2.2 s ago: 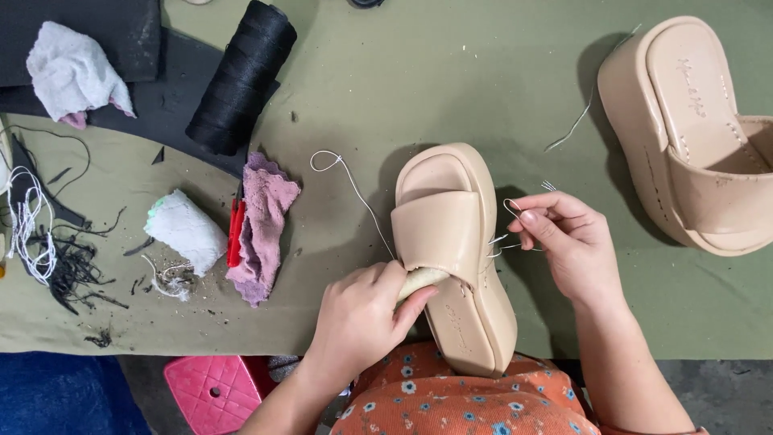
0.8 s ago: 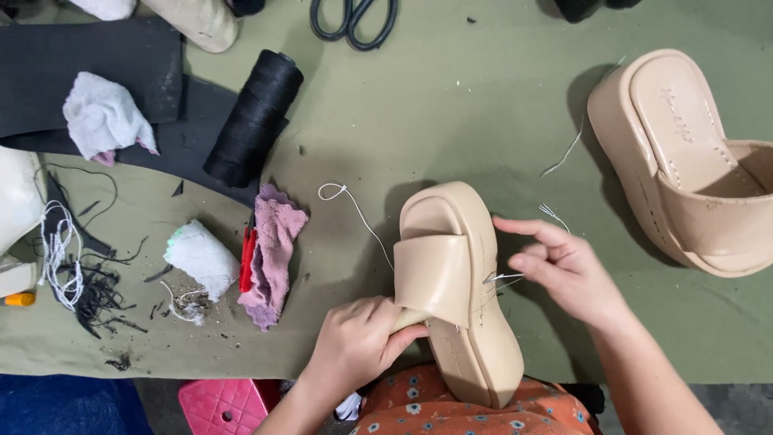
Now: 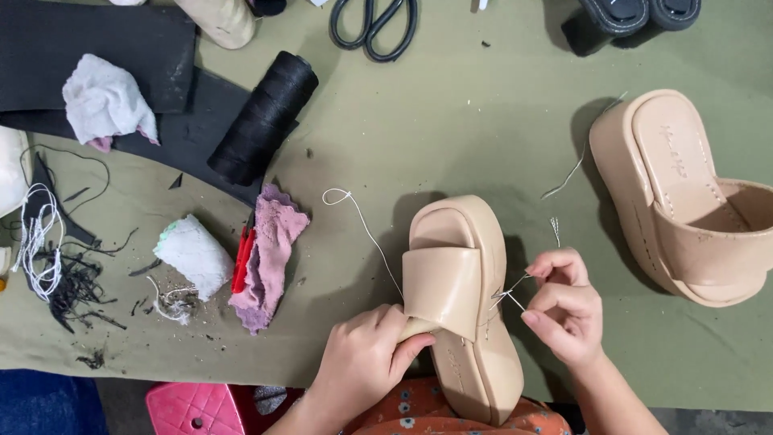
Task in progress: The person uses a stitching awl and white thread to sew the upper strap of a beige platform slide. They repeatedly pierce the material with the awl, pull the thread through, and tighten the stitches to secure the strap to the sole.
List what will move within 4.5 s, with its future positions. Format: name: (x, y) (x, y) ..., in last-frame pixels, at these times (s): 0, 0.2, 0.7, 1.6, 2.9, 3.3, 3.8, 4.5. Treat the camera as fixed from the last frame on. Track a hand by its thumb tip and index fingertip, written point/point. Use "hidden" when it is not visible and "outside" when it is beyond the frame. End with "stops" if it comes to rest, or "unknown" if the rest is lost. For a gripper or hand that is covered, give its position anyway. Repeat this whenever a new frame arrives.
beige platform slide: (463, 304) (468, 304) (490, 311) (478, 301) (472, 312) (468, 330) (463, 339) (456, 300)
stitching awl with pale handle: (417, 327) (425, 325) (446, 336) (446, 313) (421, 338) (412, 350) (413, 358) (417, 327)
white stitching thread: (510, 295) (520, 289) (533, 299) (515, 306) (522, 306) stops
left hand: (428, 337)/(391, 340) (438, 335)/(402, 338) (460, 346)/(427, 347) (449, 327)/(412, 325) (433, 353)/(395, 336) (416, 367)/(394, 355) (422, 375)/(387, 354) (421, 343)/(384, 345)
right hand: (527, 312)/(534, 323) (542, 266)/(569, 294) (544, 302)/(544, 229) (546, 323)/(547, 292) (430, 244)/(480, 252) (425, 258)/(475, 267) (419, 267)/(470, 276) (526, 274)/(521, 260)

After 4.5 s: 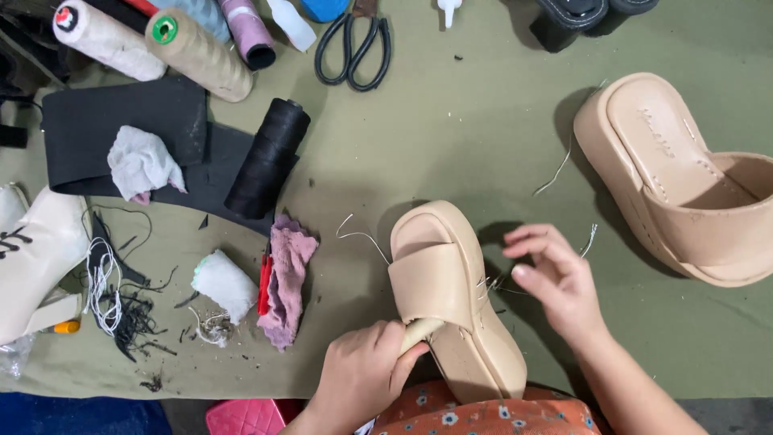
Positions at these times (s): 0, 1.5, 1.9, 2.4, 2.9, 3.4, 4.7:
white stitching thread: (499, 284) (489, 280) (560, 294) (574, 316) (596, 312) (487, 280) (489, 280)
right hand: (515, 271)/(509, 258) (491, 245)/(494, 247) (670, 289)/(663, 289) (682, 333)/(673, 330) outside/(768, 356) (495, 267)/(490, 266) (504, 284)/(517, 255)

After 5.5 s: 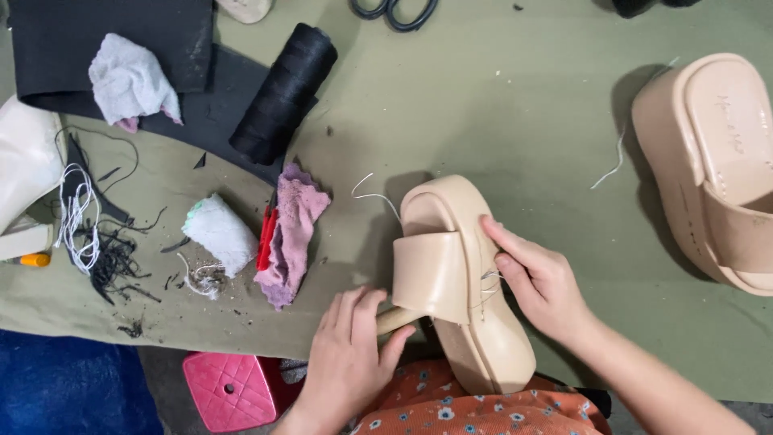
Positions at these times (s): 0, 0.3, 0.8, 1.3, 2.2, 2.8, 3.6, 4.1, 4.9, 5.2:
beige platform slide: (459, 284) (461, 284) (471, 155) (464, 140) (463, 141) (460, 148) (460, 146) (456, 137) (506, 162) (506, 162)
stitching awl with pale handle: (396, 318) (408, 315) (434, 195) (444, 195) (449, 200) (449, 218) (444, 224) (439, 237) (413, 254) (406, 250)
white stitching thread: (490, 280) (498, 285) (509, 146) (503, 131) (498, 128) (498, 135) (497, 138) (466, 204) (448, 192) (568, 191)
left hand: (409, 328)/(380, 296) (413, 323)/(395, 310) (434, 215)/(413, 195) (460, 225)/(445, 220) (464, 226)/(443, 237) (434, 222)/(446, 252) (428, 227)/(440, 257) (436, 256)/(443, 280) (417, 284)/(408, 307) (415, 279)/(401, 306)
right hand: (503, 258)/(488, 224) (517, 294)/(513, 292) (475, 202)/(540, 156) (483, 172)/(531, 166) (490, 158)/(531, 159) (489, 161)/(528, 162) (493, 154)/(526, 157) (497, 144)/(528, 148) (560, 187)/(557, 156) (602, 214)/(595, 180)

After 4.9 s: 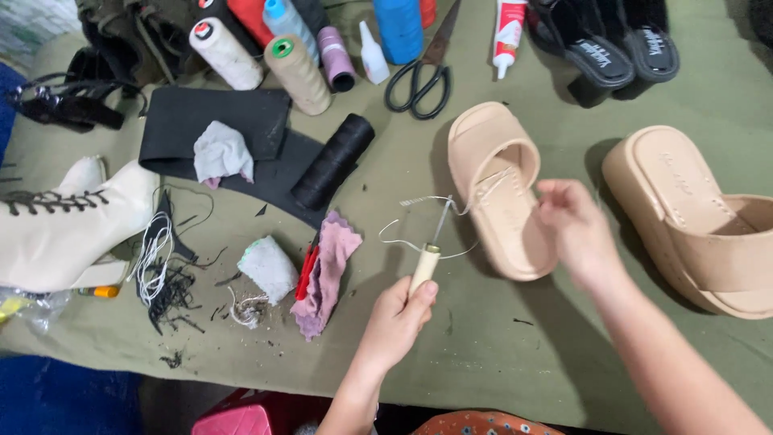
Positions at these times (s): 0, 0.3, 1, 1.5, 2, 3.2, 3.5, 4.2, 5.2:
stitching awl with pale handle: (428, 261) (422, 257) (435, 262) (431, 274) (433, 260) (300, 192) (354, 200) (492, 254) (503, 251)
white stitching thread: (454, 209) (542, 208) (538, 203) (538, 193) (546, 181) (542, 183) (548, 187) (628, 169) (532, 190)
left hand: (431, 285)/(424, 307) (429, 281)/(418, 305) (444, 284)/(422, 307) (437, 293)/(418, 298) (442, 280)/(428, 296) (322, 199)/(336, 207) (378, 217)/(391, 227) (517, 257)/(504, 261) (525, 253)/(514, 257)
right hand: (544, 213)/(539, 190) (578, 229)/(569, 204) (539, 182)/(535, 186) (563, 173)/(560, 179) (604, 159)/(612, 171) (593, 167)/(595, 176) (599, 161)/(601, 171) (743, 143)/(743, 152) (546, 183)/(536, 175)

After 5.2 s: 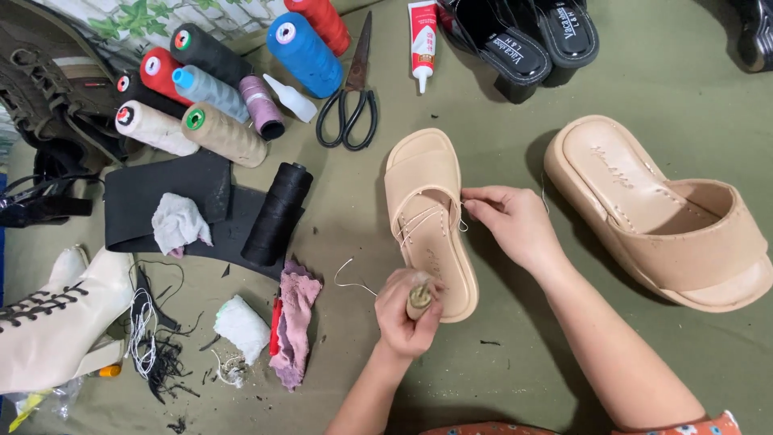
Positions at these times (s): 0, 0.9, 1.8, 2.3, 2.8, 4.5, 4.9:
stitching awl with pale handle: (419, 297) (412, 277) stops
white stitching thread: (464, 208) (497, 214) (468, 221) (562, 274) (598, 299) stops
left hand: (438, 298)/(435, 299) (431, 270)/(429, 284) (426, 279)/(432, 272) (424, 278)/(431, 272) (427, 278)/(428, 283) stops
right hand: (468, 205)/(460, 195) (582, 220)/(573, 223) (479, 225)/(485, 237) outside outside/(763, 314) unknown

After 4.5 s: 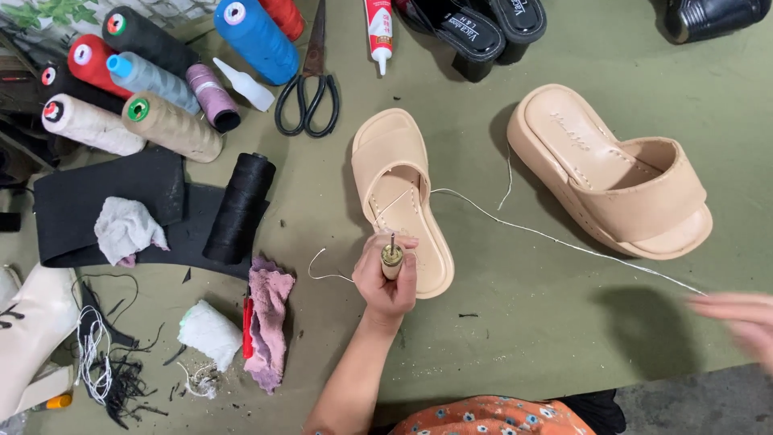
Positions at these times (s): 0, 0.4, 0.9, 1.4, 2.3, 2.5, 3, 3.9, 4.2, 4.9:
stitching awl with pale handle: (391, 259) (394, 257) (398, 255) (399, 253) (405, 240) (426, 227) (504, 232) (514, 231) stops
white stitching thread: (558, 240) (558, 240) (524, 252) (544, 269) (575, 241) (576, 243) (548, 256) (548, 261) (543, 262) (540, 272)
left hand: (409, 252)/(410, 259) (409, 252)/(410, 258) (410, 250)/(412, 251) (409, 251)/(410, 253) (417, 244)/(407, 260) (440, 244)/(447, 231) (515, 249)/(506, 236) (532, 252)/(531, 259) (532, 255)/(525, 261) (524, 252)/(523, 260)

